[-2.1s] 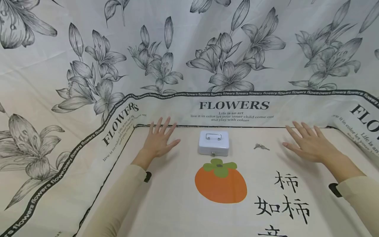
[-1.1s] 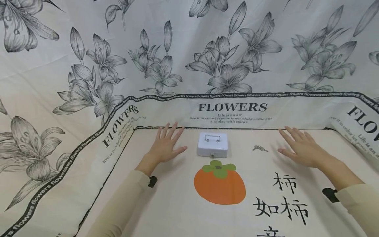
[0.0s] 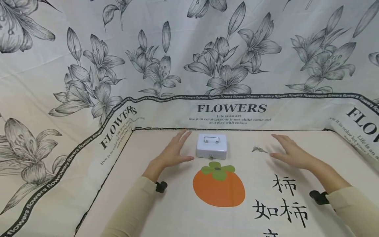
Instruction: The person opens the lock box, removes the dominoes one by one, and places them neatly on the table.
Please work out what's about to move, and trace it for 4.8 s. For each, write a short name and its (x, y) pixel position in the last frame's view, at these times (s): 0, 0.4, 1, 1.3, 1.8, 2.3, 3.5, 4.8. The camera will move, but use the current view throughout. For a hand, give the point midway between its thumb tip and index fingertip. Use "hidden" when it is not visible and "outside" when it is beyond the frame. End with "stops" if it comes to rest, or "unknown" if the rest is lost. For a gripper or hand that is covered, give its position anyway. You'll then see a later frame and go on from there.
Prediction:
left hand: (198, 143) (202, 145) (206, 146) stops
right hand: (275, 143) (271, 146) (264, 147) (264, 148) (262, 150) (261, 150) (264, 150) (266, 152)

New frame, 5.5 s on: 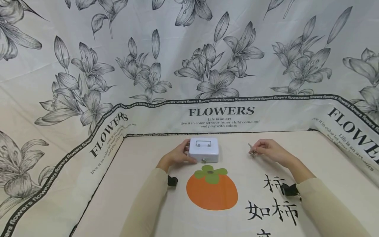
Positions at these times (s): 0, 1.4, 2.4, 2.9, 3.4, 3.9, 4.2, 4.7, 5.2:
small silver keys on a ring: (252, 150) (242, 153) (232, 154) (228, 157) (225, 157) (223, 158) (221, 158) (218, 159) (216, 160)
right hand: (257, 149) (248, 152) (238, 154) (234, 156) (231, 157) (229, 158) (227, 159) (224, 159) (221, 161)

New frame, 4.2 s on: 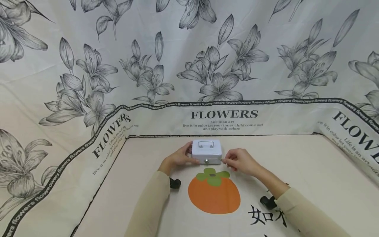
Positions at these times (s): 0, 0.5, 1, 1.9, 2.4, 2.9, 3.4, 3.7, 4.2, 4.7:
small silver keys on a ring: (224, 161) (220, 162) (218, 163) (213, 164) (212, 164) (211, 164) stops
right hand: (230, 162) (226, 162) (224, 164) (219, 164) (218, 165) (217, 164) (216, 164) stops

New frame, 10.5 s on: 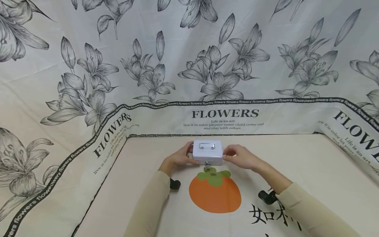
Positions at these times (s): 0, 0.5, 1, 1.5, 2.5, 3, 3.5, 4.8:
right hand: (229, 156) (226, 147) (223, 150) (222, 148) (222, 150) (223, 148) (221, 148) (222, 142)

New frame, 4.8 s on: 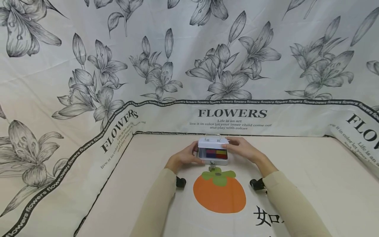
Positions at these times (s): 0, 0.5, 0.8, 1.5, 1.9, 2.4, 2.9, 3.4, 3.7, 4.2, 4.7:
right hand: (228, 142) (228, 139) (228, 137) (228, 135) (228, 135) (229, 132) (229, 129) (229, 130) (230, 130) (231, 128) (234, 131)

